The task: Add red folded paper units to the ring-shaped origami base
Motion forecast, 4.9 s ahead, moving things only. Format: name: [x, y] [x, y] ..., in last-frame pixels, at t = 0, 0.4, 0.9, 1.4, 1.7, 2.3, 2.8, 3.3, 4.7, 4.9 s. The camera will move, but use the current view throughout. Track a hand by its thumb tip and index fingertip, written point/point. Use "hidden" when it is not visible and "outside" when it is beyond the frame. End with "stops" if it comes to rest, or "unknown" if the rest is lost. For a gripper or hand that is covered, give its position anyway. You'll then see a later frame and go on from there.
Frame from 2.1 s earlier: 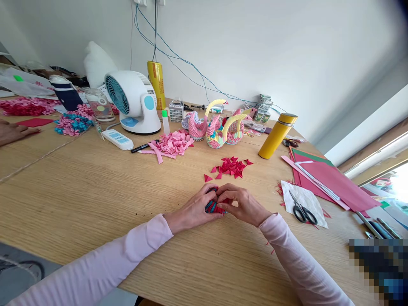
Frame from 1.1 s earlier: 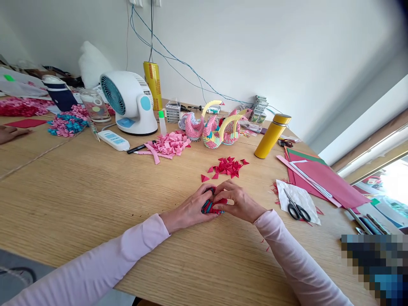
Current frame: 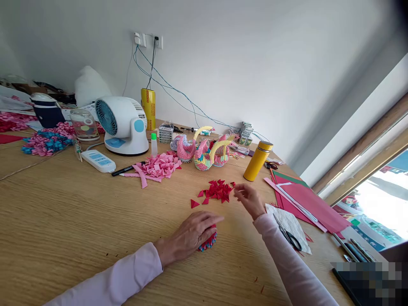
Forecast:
red folded paper unit: [235, 185] [237, 185] [220, 225] [219, 224] [218, 223] [222, 222] stops
left hand: [215, 230]/[223, 220] [219, 232]/[217, 233] [221, 229]/[219, 226] [218, 227]/[218, 229] [216, 228]/[220, 231] [218, 227]/[219, 227] stops
right hand: [231, 192]/[233, 191] [235, 186]/[238, 190] [224, 227]/[223, 230] [222, 222]/[223, 223] [219, 222]/[219, 220] [223, 223]/[225, 218] [224, 227]/[226, 220] stops

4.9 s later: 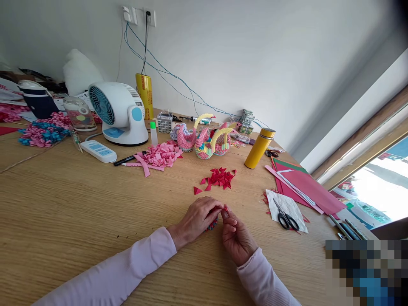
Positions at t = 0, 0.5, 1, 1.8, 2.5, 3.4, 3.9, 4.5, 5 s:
red and blue origami ring: [211, 222] [211, 221] [211, 221] [212, 222] [211, 216] stops
red folded paper unit: [225, 208] [224, 210] [223, 210] [223, 209] [227, 205] [208, 217] stops
left hand: [220, 211]/[223, 210] [220, 211]/[221, 211] [220, 211]/[220, 212] [219, 210]/[220, 211] [222, 215]/[220, 202] unknown
right hand: [227, 211]/[228, 207] [225, 209]/[228, 210] [226, 212]/[227, 210] [225, 210]/[226, 210] [229, 205]/[231, 203] [209, 220]/[207, 214] [213, 219]/[210, 214] stops

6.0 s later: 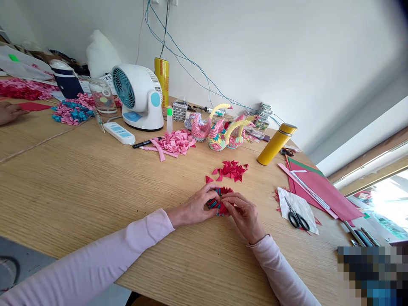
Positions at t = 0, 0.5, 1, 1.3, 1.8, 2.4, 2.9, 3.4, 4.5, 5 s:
left hand: [221, 211]/[223, 203] [220, 214]/[222, 204] [222, 215]/[221, 204] [220, 214]/[221, 204] [220, 214]/[221, 205] [221, 216]/[222, 205] [221, 216]/[224, 194] [222, 219]/[227, 188] [225, 207]/[221, 207] [224, 208]/[221, 208]
right hand: [226, 204]/[219, 202] [223, 205]/[217, 205] [222, 206]/[220, 206] [221, 206]/[220, 206] [222, 208]/[219, 206] [221, 210]/[220, 207] [221, 211]/[221, 208] [224, 211]/[233, 184] [228, 210]/[226, 203] [229, 210]/[226, 202]

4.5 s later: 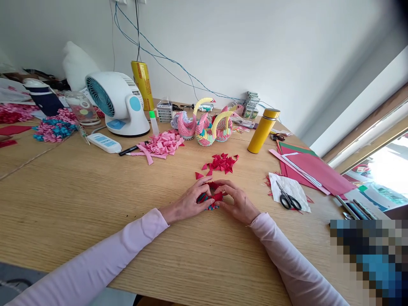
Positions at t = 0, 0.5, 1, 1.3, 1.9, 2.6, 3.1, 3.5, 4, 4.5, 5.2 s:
red folded paper unit: [237, 156] [237, 156] [237, 156] [237, 156] [237, 156] [235, 157] [240, 165] [221, 189] [220, 191] [227, 188] [226, 190]
left hand: [214, 200]/[210, 201] [213, 202]/[210, 201] [215, 205]/[209, 202] [215, 205]/[210, 201] [218, 193]/[221, 182] [219, 193]/[220, 193] [217, 195]/[221, 194] [222, 192]/[222, 191] [219, 192]/[220, 195] [221, 194]/[221, 193] [221, 194]/[224, 193]
right hand: [216, 202]/[214, 196] [217, 202]/[213, 195] [216, 200]/[213, 199] [216, 201]/[212, 195] [225, 191]/[223, 177] [241, 161]/[236, 153] [239, 165]/[238, 162] [225, 191]/[226, 188] [223, 189]/[222, 190] [228, 186]/[229, 186] [227, 192]/[230, 188]

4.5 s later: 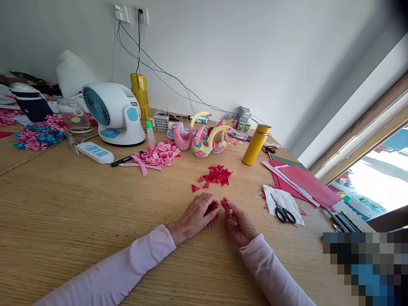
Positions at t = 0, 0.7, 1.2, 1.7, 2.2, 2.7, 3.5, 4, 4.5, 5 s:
red and blue origami ring: [211, 217] [211, 217] [211, 217] [211, 217] [211, 217] [211, 217] [210, 217] [211, 218] [209, 211] [202, 211]
red folded paper unit: [224, 201] [224, 204] [224, 204] [225, 204] [224, 203] [224, 206] [221, 208] [220, 209] [222, 202] [207, 210]
left hand: [219, 208]/[219, 207] [219, 208]/[222, 207] [218, 209]/[223, 206] [218, 209]/[223, 205] [218, 209]/[224, 205] [218, 208]/[221, 206] [218, 208]/[218, 209] [218, 209]/[219, 209] [221, 215]/[217, 195] [207, 225]/[205, 203]
right hand: [225, 200]/[226, 199] [224, 206]/[228, 202] [224, 207]/[228, 201] [227, 211]/[228, 201] [227, 210]/[228, 201] [226, 208]/[227, 203] [224, 209]/[226, 207] [221, 209]/[225, 208] [225, 202]/[225, 201] [209, 210]/[207, 208]

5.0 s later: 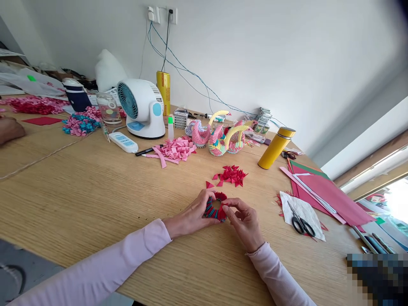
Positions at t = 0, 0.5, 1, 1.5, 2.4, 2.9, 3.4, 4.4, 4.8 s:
left hand: [220, 222]/[219, 200] [216, 217]/[221, 209] [214, 216]/[219, 209] [211, 217]/[216, 212] [213, 213]/[215, 213] [213, 216]/[215, 211] [214, 217]/[216, 212] [214, 217]/[214, 213] [211, 217]/[215, 207]

